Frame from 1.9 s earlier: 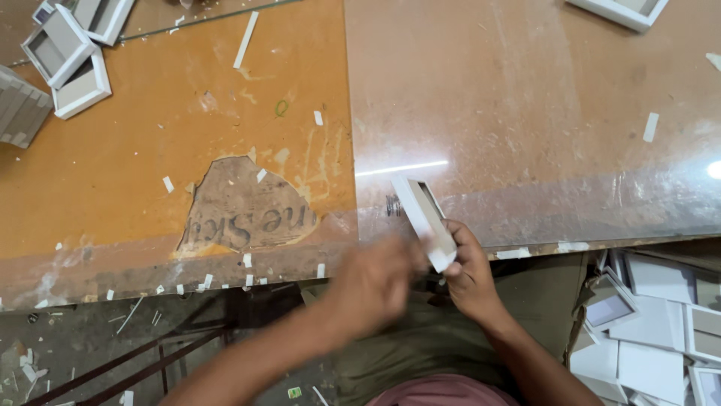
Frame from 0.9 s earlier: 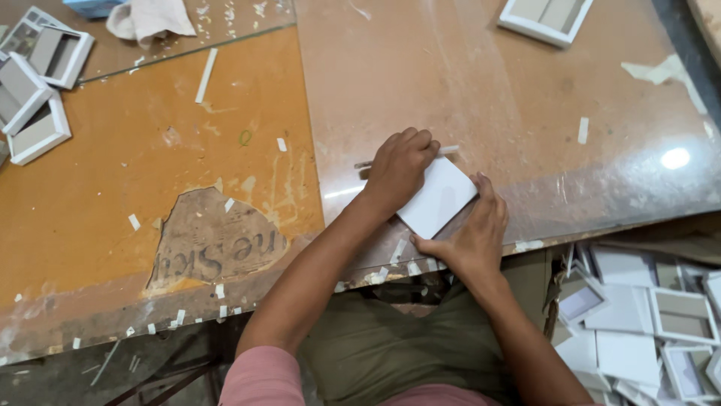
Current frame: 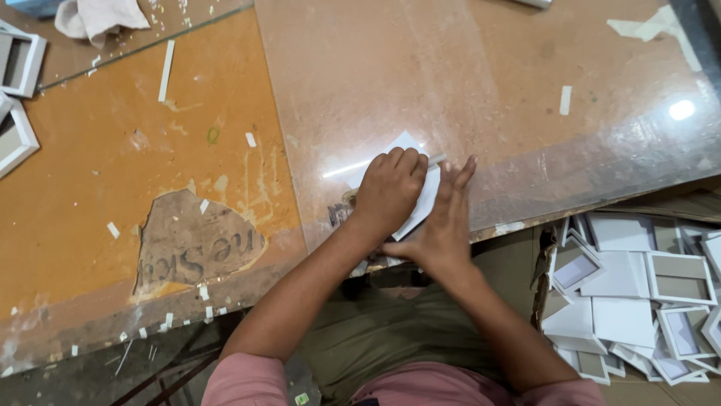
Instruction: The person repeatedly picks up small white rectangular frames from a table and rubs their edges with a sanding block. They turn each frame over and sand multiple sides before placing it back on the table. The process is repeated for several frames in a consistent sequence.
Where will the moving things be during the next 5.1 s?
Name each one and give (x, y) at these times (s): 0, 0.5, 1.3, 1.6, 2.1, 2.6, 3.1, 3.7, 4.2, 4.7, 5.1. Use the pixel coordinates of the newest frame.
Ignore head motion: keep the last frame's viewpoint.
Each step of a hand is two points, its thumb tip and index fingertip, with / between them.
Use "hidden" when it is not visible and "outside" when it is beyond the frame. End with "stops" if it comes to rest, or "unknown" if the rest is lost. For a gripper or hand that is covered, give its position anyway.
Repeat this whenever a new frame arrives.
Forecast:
flat sanding stick: (399, 177) (398, 208) (317, 236) (311, 233) (337, 198) (349, 262) (328, 228) (359, 295) (342, 242) (351, 200) (346, 251)
white cardboard frame box: (532, 2) (532, 2) (532, 2) outside (403, 203) (396, 206) (400, 233) (409, 235) (396, 238) (415, 234) (415, 231)
left hand: (412, 182)/(418, 164) (412, 235)/(420, 225) (335, 244)/(344, 230) (330, 236)/(334, 220) (351, 198)/(356, 172) (362, 257)/(373, 239) (342, 224)/(350, 206) (374, 291)/(387, 280) (357, 236)/(359, 216) (367, 196)/(379, 181) (358, 246)/(372, 231)
right hand: (385, 245)/(454, 165) (388, 242)/(475, 185) (530, 139)/(572, 99) (480, 39)/(498, 15) (398, 234)/(406, 200) (410, 231)/(406, 200) (402, 281)/(414, 219) (412, 281)/(429, 201) (423, 267)/(425, 222) (407, 279)/(403, 201) (403, 279)/(397, 193)

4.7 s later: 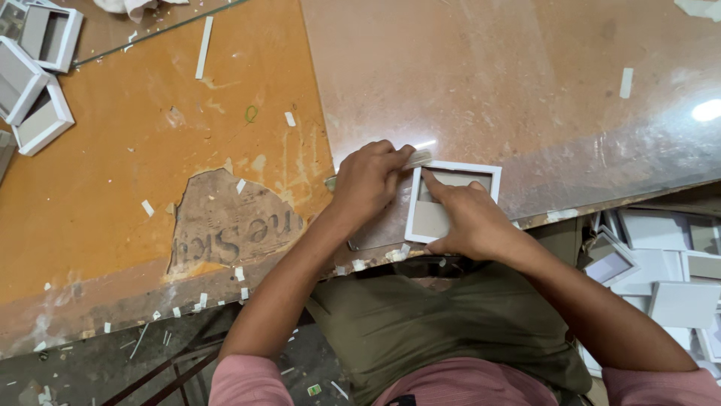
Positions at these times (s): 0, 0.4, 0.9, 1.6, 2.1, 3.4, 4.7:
flat sanding stick: (380, 169) (374, 221) (368, 210) (385, 210) (346, 200) (321, 170) (349, 221)
white cardboard frame box: (453, 203) (454, 199) (465, 236) (462, 229) (437, 227) (382, 192) (373, 204)
left hand: (397, 165)/(410, 150) (386, 216)/(401, 201) (377, 213)/(395, 194) (408, 216)/(423, 199) (360, 202)/(360, 175) (336, 171)/(337, 144) (360, 216)/(367, 186)
right hand: (433, 252)/(431, 173) (430, 252)/(426, 164) (453, 316)/(434, 263) (450, 287)/(433, 263) (437, 198)/(425, 212) (415, 215)/(398, 197) (401, 243)/(386, 212)

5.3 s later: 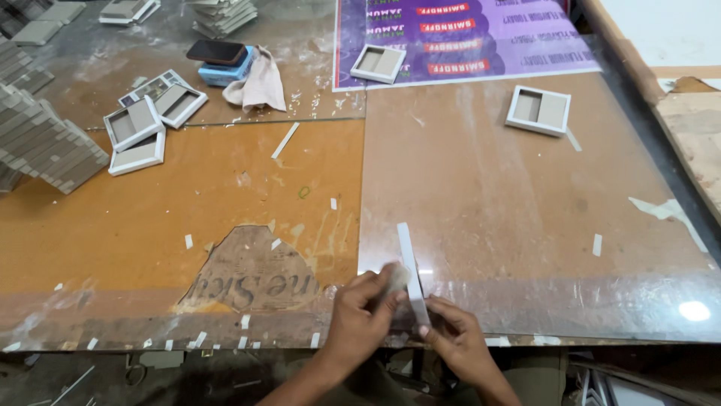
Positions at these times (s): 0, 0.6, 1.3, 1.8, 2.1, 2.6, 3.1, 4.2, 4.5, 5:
flat sanding stick: (377, 299) (370, 269) (378, 320) (364, 264) (360, 260) (375, 315) (334, 264) (351, 254) stops
white cardboard frame box: (413, 276) (412, 299) (415, 273) (407, 292) (410, 290) (403, 288) (425, 287) (441, 288) stops
left hand: (403, 296)/(396, 266) (380, 260)/(394, 239) (392, 319)/(403, 293) (382, 260)/(383, 236) (381, 255)/(383, 232) (385, 308)/(399, 283) (353, 260)/(352, 242) (396, 271)/(390, 272) (395, 261)/(388, 267) (398, 266)/(393, 269)
right hand: (423, 332)/(418, 306) (432, 330)/(409, 293) (441, 317)/(423, 292) (441, 313)/(406, 308) (444, 317)/(410, 308) (436, 326)/(408, 316) (416, 341)/(438, 306) (419, 337)/(448, 307) (423, 331)/(445, 303) (418, 329)/(445, 301)

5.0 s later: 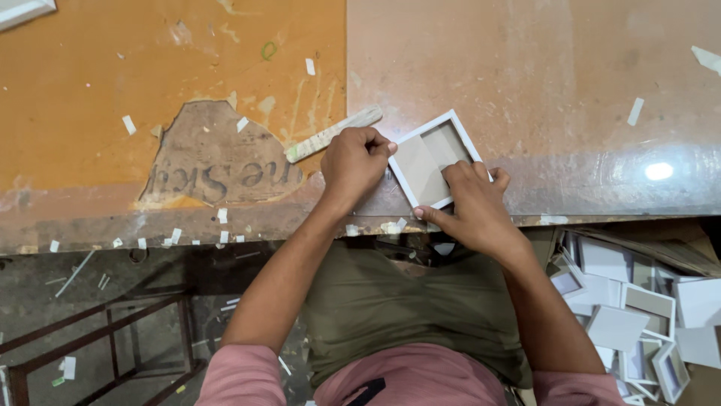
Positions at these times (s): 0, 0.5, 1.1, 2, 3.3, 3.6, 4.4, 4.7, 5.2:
flat sanding stick: (333, 134) (333, 134) (330, 154) (369, 175) (407, 130) (393, 140) (405, 176) (337, 192) (323, 149)
white cardboard frame box: (438, 162) (436, 163) (439, 156) (449, 175) (433, 155) (427, 146) (421, 158) (418, 160) (654, 297)
left hand: (391, 146)/(386, 150) (393, 141)/(389, 145) (349, 149)/(336, 143) (374, 177)/(379, 160) (418, 131)/(434, 118) (413, 142)/(421, 125) (427, 199)/(435, 192) (357, 190)/(364, 188) (331, 160)/(337, 143)
right hand: (416, 213)/(445, 182) (416, 221)/(442, 182) (460, 186)/(440, 185) (432, 221)/(460, 190) (489, 194)/(531, 159) (426, 198)/(454, 153) (434, 203)/(467, 156) (417, 194)/(448, 150) (598, 273)/(686, 221)

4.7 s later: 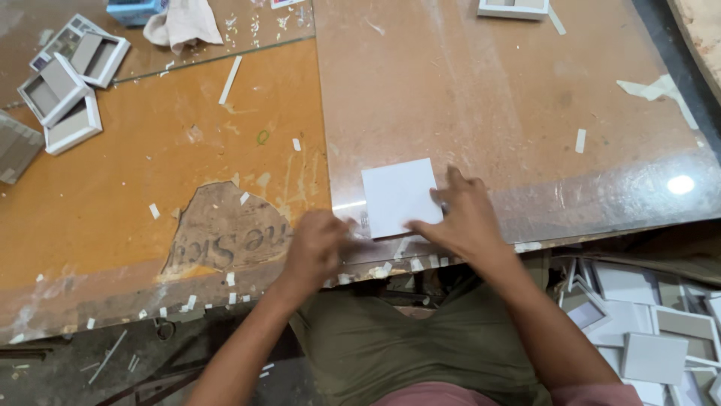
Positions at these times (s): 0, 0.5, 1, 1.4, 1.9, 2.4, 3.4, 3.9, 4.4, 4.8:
flat sanding stick: (329, 237) (315, 201) (304, 205) (363, 215) (404, 232) (393, 198) (388, 186) (362, 252) (392, 230) (436, 236)
white cardboard frame box: (401, 197) (651, 299) hidden hidden hidden hidden hidden hidden hidden hidden
white cardboard frame box: (514, 6) (514, 6) outside (468, 169) (479, 180) (453, 206) (441, 221) (440, 226) (432, 209) (404, 197)
left hand: (348, 232)/(354, 230) (324, 208)/(326, 193) (325, 196)/(321, 183) (370, 212)/(377, 187) (416, 231)/(431, 214) (404, 199)/(415, 182) (408, 196)/(422, 184) (377, 258)/(394, 240) (390, 197)/(372, 183) (444, 203)/(442, 181)
right hand: (405, 228)/(428, 184) (593, 282)/(665, 219) (483, 8)/(498, 9) (456, 229)/(448, 193) (455, 256)/(446, 189) (460, 270)/(467, 241) (445, 282)/(457, 255) (448, 284)/(448, 252) (429, 263)/(448, 221) (433, 258)/(455, 210)

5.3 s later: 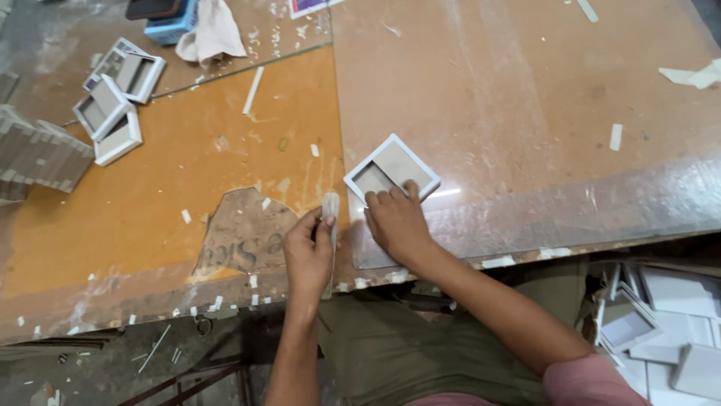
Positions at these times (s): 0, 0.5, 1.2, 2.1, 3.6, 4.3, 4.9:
flat sanding stick: (329, 239) (343, 203) (344, 271) (377, 265) (341, 237) (373, 279) (335, 201)
white cardboard frame box: (392, 179) (388, 224) (392, 225) (405, 238) (399, 250) (393, 227) (428, 214)
left hand: (327, 216)/(328, 206) (353, 195)/(354, 168) (355, 268)/(361, 236) (384, 258)/(401, 222) (353, 234)/(363, 219) (401, 275)/(402, 237) (351, 192)/(353, 173)
right hand: (362, 218)/(371, 203) (396, 260)/(384, 220) (415, 236)/(398, 226) (435, 268)/(430, 261) (416, 280)/(426, 276) (394, 288)/(399, 240) (461, 212)/(436, 209)

